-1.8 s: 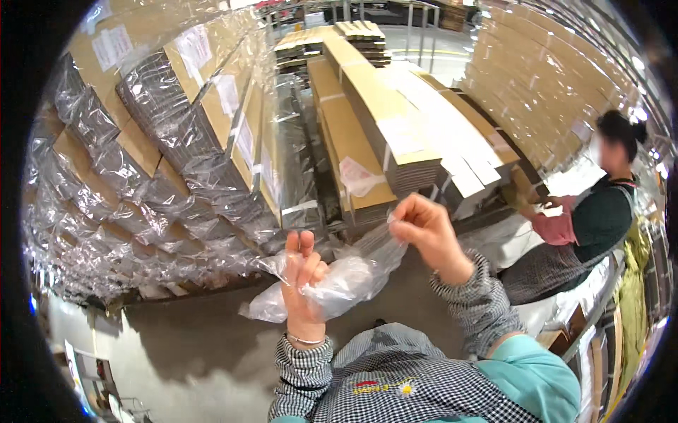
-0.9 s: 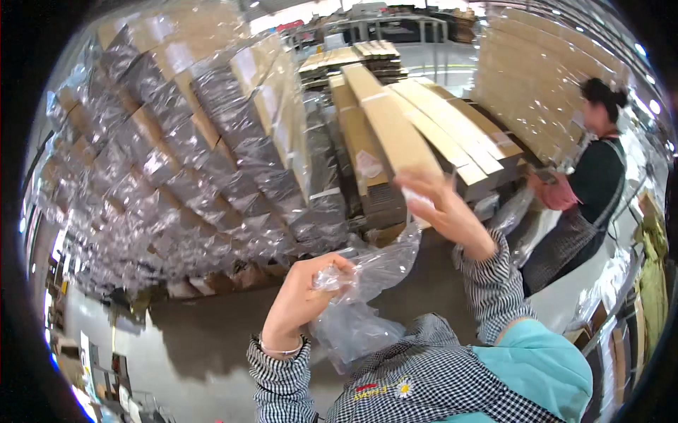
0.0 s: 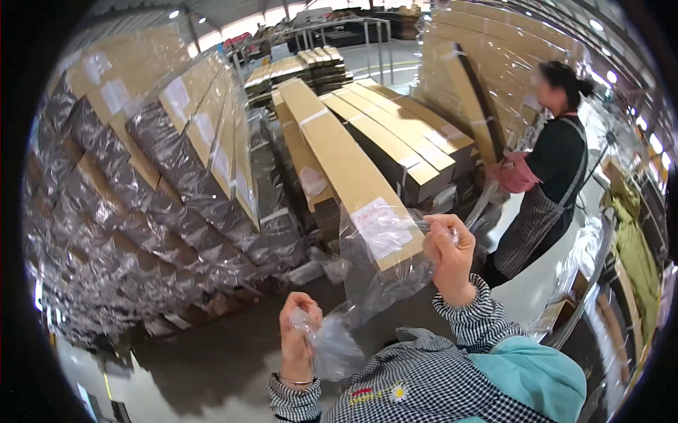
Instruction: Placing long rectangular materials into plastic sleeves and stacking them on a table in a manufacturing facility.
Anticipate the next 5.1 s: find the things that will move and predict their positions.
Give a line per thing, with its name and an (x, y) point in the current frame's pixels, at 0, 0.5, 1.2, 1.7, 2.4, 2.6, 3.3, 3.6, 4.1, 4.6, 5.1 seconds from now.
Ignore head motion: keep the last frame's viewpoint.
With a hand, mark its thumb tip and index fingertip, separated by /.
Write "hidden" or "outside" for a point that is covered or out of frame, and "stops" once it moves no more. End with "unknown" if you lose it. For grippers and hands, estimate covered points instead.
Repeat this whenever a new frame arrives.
bunch of clear plastic sleeves: (341, 320) (327, 314) (346, 304) (362, 314) (358, 305) (363, 289) (349, 284) (353, 292) (331, 261) (330, 268) (347, 300)
long tan strip bundle: (341, 164) (341, 164) (341, 164) (341, 164) (341, 164) (341, 164) (332, 156) (344, 181) (343, 187) (360, 161) (358, 287)
left hand: (311, 311)/(310, 303) (303, 301)/(298, 271) (368, 302)/(354, 266) (339, 311)/(342, 311) (366, 298)/(372, 290) (373, 286)/(374, 277) (346, 257)/(346, 240) (341, 250)/(341, 239) (339, 252)/(345, 254) (356, 291)/(337, 267) (337, 310)/(334, 286)
right hand: (434, 225)/(425, 222) (346, 320)/(333, 297) (379, 292)/(365, 298) (430, 276)/(425, 284) (431, 263)/(435, 256) (440, 253)/(439, 245) (406, 201)/(401, 201) (406, 215)/(404, 217) (392, 214)/(392, 233) (385, 248)/(379, 242) (370, 260)/(371, 260)

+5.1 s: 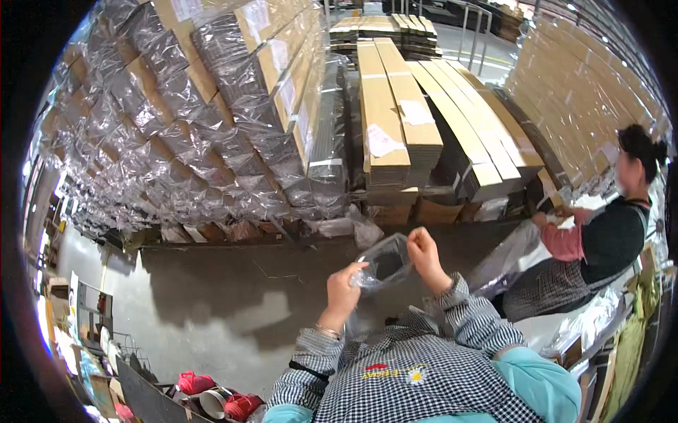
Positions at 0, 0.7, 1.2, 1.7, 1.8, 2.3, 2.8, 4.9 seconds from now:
bunch of clear plastic sleeves: (371, 273) (297, 311) (310, 281) (365, 223) (356, 209) (310, 225) (327, 278) (362, 257)
long tan strip bundle: (387, 264) (355, 147) (348, 119) (326, 113) stops
long tan strip bundle: (379, 108) (379, 108) (379, 108) (379, 108) (379, 108) (350, 106) (333, 163) (386, 148)
left hand: (357, 280)/(363, 255) (287, 249)/(284, 149) (313, 279)/(330, 263) (363, 217)/(363, 196) (355, 202)/(359, 190) (263, 201)/(279, 212) (308, 257)/(313, 252) (364, 227)/(368, 235)
right hand: (409, 241)/(410, 242) (356, 288)/(376, 252) (351, 34)/(350, 42) (332, 78)/(337, 72) (348, 93)/(358, 85) (376, 174)/(379, 147) (378, 233)/(371, 225) (424, 215)/(420, 228)

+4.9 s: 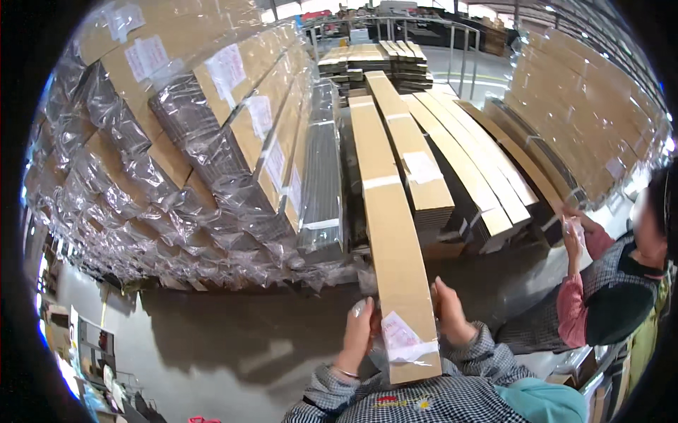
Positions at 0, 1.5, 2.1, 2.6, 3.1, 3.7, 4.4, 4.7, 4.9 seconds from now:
bunch of clear plastic sleeves: (371, 333) outside (327, 297) (320, 287) (281, 320) (322, 367) (376, 370) (374, 348) (378, 341)
long tan strip bundle: (392, 227) (422, 299) (367, 180) (312, 160) stops
long tan strip bundle: hidden (363, 158) (363, 158) (363, 158) (379, 170) (383, 216) stops
left hand: (370, 301)/(375, 309) outside/(427, 422) (328, 307)/(334, 293) (323, 275)/(318, 265) (244, 311)/(253, 286) (288, 344)/(301, 328) (356, 360)/(355, 360) (375, 333)/(374, 331) (371, 316)/(373, 314)
right hand: (434, 282)/(430, 297) (390, 340)/(372, 322) (375, 82)/(373, 88) (346, 115)/(335, 127) (377, 230)/(386, 204) (340, 353)/(338, 347) (422, 349)/(425, 351) (426, 327)/(428, 323) (421, 299)/(422, 298)

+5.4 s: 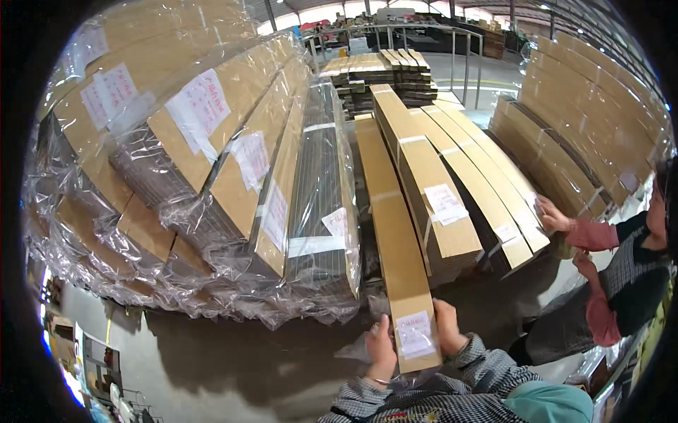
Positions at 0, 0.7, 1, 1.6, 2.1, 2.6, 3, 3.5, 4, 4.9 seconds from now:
bunch of clear plastic sleeves: (369, 344) (386, 388) (380, 373) hidden (286, 407) (315, 372) (328, 358) (341, 411) outside (390, 380)
long tan strip bundle: (394, 238) (396, 330) (398, 374) (461, 403) (373, 271) (318, 182) (303, 185) stops
long tan strip bundle: hidden (369, 215) (369, 215) (369, 215) (369, 215) (385, 210) (392, 208) (382, 324) (382, 324) (394, 259)
left hand: (383, 317)/(388, 326) (379, 351)/(369, 331) (375, 380)/(377, 372) unknown
right hand: (435, 300)/(428, 309) (416, 324)/(416, 320) (437, 338)/(431, 337) (394, 401)/(406, 360) (434, 120)/(415, 117) (364, 148)/(361, 146) (385, 268)/(393, 244) (376, 383)/(371, 377) (422, 402)/(422, 416) (432, 342)/(432, 338)

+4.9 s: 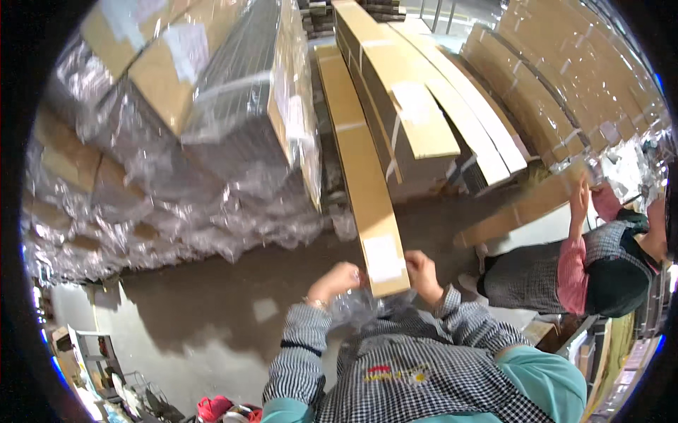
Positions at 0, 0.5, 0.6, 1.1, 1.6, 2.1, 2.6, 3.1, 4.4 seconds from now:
bunch of clear plastic sleeves: (366, 307) (356, 277) (353, 262) (338, 263) (327, 271) (354, 351) (326, 401) (279, 341) (337, 374)
long tan strip bundle: (362, 169) (356, 153) (366, 147) (349, 81) (372, 269) (395, 305) (429, 66) (356, 14) (229, 87)
left hand: (362, 282)/(362, 280) (351, 220)/(350, 220) (357, 218)/(359, 223) (354, 257)/(348, 257) (346, 278)/(336, 248) (381, 331)/(379, 329) (287, 350)/(280, 312) (272, 314)/(271, 291) (310, 340)/(304, 316)
right hand: (407, 263)/(406, 259) (400, 213)/(398, 211) (410, 213)/(403, 212) (391, 237)/(392, 235) (396, 248)/(397, 250) (387, 326)/(423, 280) (383, 298)/(409, 243) outside (374, 322)/(371, 324)

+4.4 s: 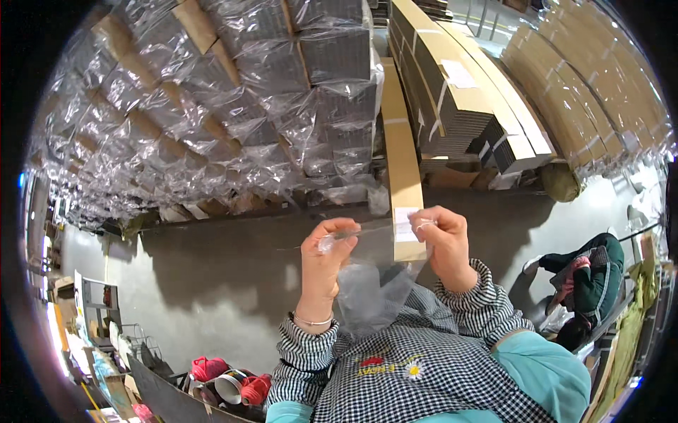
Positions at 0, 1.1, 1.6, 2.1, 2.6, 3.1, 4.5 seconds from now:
bunch of clear plastic sleeves: (371, 280) (385, 269) (381, 233) (370, 192) (354, 208) (365, 217) (332, 192)
long tan strip bundle: (402, 159) (396, 159) (390, 135) (389, 155) (401, 175) (394, 193) outside
left hand: (353, 235)/(348, 217) (384, 253)/(383, 251) (383, 189)/(384, 188) (383, 199)/(386, 202) (375, 219)/(367, 203) (381, 212)/(381, 208) (328, 163)/(321, 154)
right hand: (415, 223)/(411, 227) (427, 232)/(424, 231) (417, 186)/(419, 186) (417, 185)/(413, 189) (409, 198)/(408, 196) (427, 169)/(424, 169) outside

